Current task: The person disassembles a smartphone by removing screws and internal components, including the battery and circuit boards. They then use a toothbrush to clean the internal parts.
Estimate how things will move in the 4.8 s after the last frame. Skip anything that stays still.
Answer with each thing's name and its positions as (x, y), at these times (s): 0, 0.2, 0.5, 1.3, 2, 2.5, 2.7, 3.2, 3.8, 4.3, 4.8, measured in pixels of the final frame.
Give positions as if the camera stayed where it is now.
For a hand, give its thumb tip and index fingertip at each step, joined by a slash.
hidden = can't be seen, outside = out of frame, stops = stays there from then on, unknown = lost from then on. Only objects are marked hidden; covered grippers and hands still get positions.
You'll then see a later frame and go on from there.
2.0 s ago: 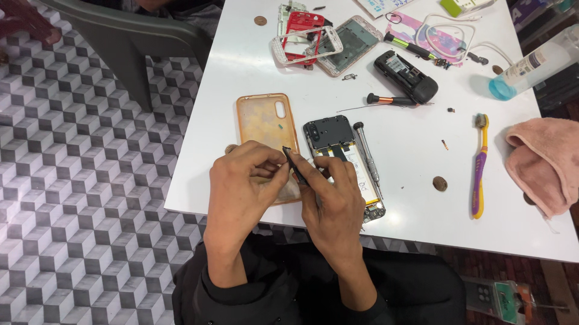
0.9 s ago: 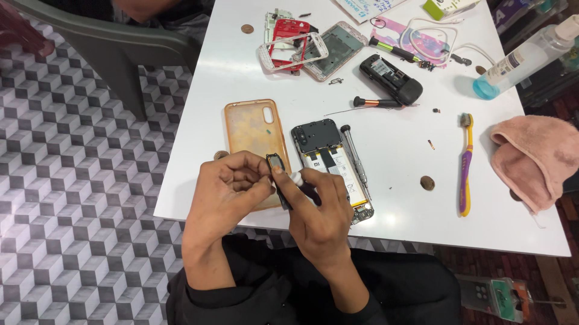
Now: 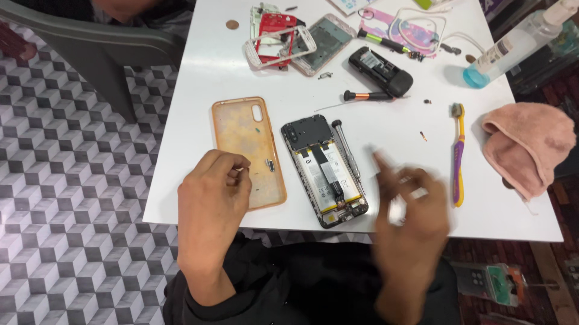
small black speaker module: (392, 149) (414, 144) (377, 146) stops
purple screwdriver with white cap: (403, 206) (411, 188) (424, 158) (384, 178) (389, 198) (391, 219) (395, 222) (399, 225) (405, 223) (404, 249) (396, 246)
opened smartphone with white battery: (325, 171) (325, 171) (325, 171) (325, 171) (325, 171) (325, 171) (325, 171) (325, 171) (335, 180) (338, 187) (334, 182)
small charging circuit board: (352, 211) (352, 211) (352, 211) (352, 211) (352, 211) (352, 211) (352, 211) (352, 211) (367, 217) (367, 225) (369, 225)
left hand: (243, 174)/(243, 165) (243, 168)/(244, 160) (246, 165)/(246, 157) (244, 165)/(241, 157) (247, 183)/(251, 174) outside unknown
right hand: (383, 189)/(381, 159) (405, 147)/(398, 126) (416, 157)/(409, 123) (367, 187)/(377, 175) (359, 200)/(355, 184) (374, 221)/(367, 203) (375, 223)/(370, 205) (381, 221)/(375, 210) (385, 216)/(387, 209) (379, 236)/(381, 228) (370, 239)/(376, 228)

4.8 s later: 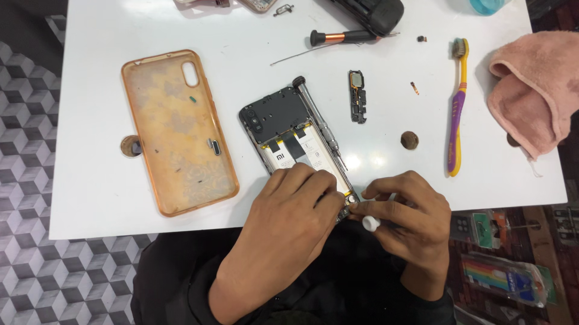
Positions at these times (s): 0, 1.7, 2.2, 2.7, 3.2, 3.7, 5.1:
purple screwdriver with white cap: (384, 224) (398, 199) (403, 199) (398, 202) (404, 200) (335, 112) (300, 56)
small charging circuit board: (346, 211) (362, 164) (366, 163) (361, 164) (369, 163) (362, 161) (362, 161)
left hand: (333, 213)/(334, 204) outside unknown
right hand: (352, 216)/(358, 204) (384, 168)/(386, 162) (383, 169)/(387, 165) (379, 169)/(382, 166) (383, 168)/(385, 165) (304, 119)/(284, 83) (293, 56)/(319, 0)

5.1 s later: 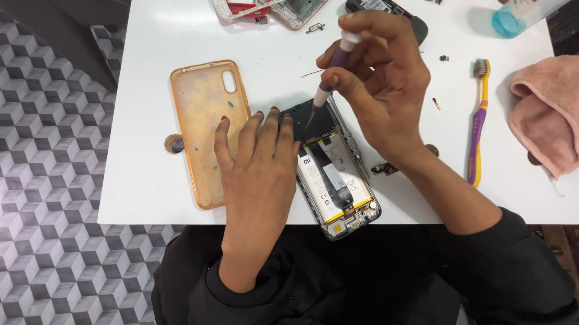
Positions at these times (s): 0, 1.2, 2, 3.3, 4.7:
purple screwdriver with white cap: (332, 72) (325, 66) (331, 82) (323, 80) (327, 76)
left hand: (296, 143)/(284, 119) (281, 151)/(286, 119) (289, 146)/(286, 122) stops
right hand: (326, 72)/(351, 26) (312, 84)/(347, 36) (309, 99)/(356, 57) (306, 102)/(344, 52) (313, 108)/(342, 45)

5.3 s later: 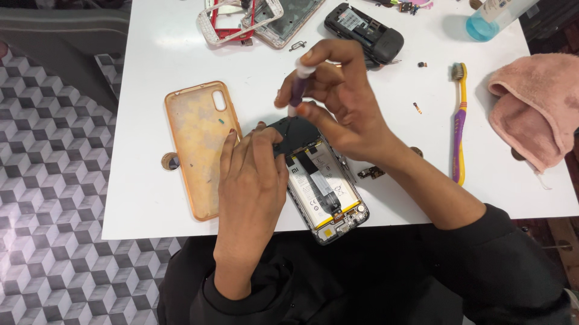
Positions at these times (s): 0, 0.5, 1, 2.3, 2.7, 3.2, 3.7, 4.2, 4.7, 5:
purple screwdriver with white cap: (299, 90) (299, 93) (313, 69) (301, 85) (301, 96) (304, 103) (308, 90) (325, 90) (323, 90) (329, 88)
right hand: (295, 112)/(308, 66) (307, 107)/(311, 66) (298, 100)/(331, 46) (290, 111)/(315, 60) (285, 120)/(312, 68) (292, 124)/(318, 80) (297, 113)/(327, 65) (317, 110)/(338, 69) (314, 108)/(334, 68) (318, 111)/(342, 61)

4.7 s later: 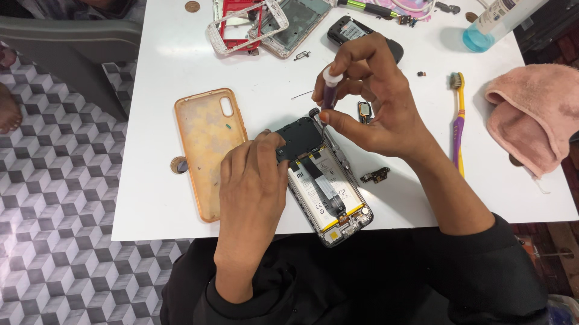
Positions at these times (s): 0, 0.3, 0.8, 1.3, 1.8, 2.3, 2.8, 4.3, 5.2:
purple screwdriver with white cap: (328, 97) (334, 96) (346, 94) (345, 94) (333, 100) (351, 114) (350, 113) (350, 104) (345, 95)
right hand: (319, 115)/(339, 77) (323, 117)/(346, 70) (327, 114)/(367, 67) (326, 114)/(366, 68) (327, 121)/(351, 80) (351, 110)/(382, 90) (360, 110)/(376, 93) (345, 103)/(371, 82) (348, 93)/(367, 68)

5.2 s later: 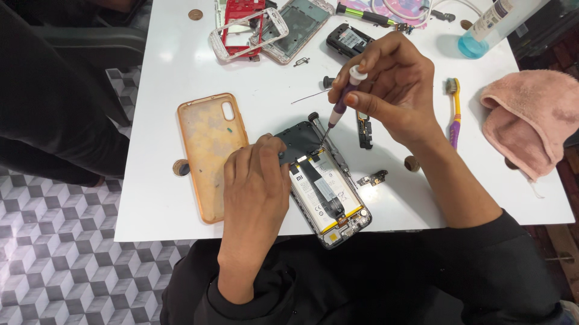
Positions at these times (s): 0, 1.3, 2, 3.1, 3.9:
purple screwdriver with white cap: (344, 98) (341, 110) (335, 120) (329, 101) (345, 76)
black motherboard cover plate: (297, 142) (297, 142) (296, 142) (304, 133) (309, 94)
left hand: (285, 167)/(278, 146) (285, 163)/(276, 143) (285, 169)/(273, 134) (294, 160)/(288, 129) (183, 156)/(180, 142)
right hand: (346, 96)/(366, 72) (318, 122)/(305, 98) (314, 157)/(289, 109) (317, 121)/(300, 83) (326, 88)/(321, 51)

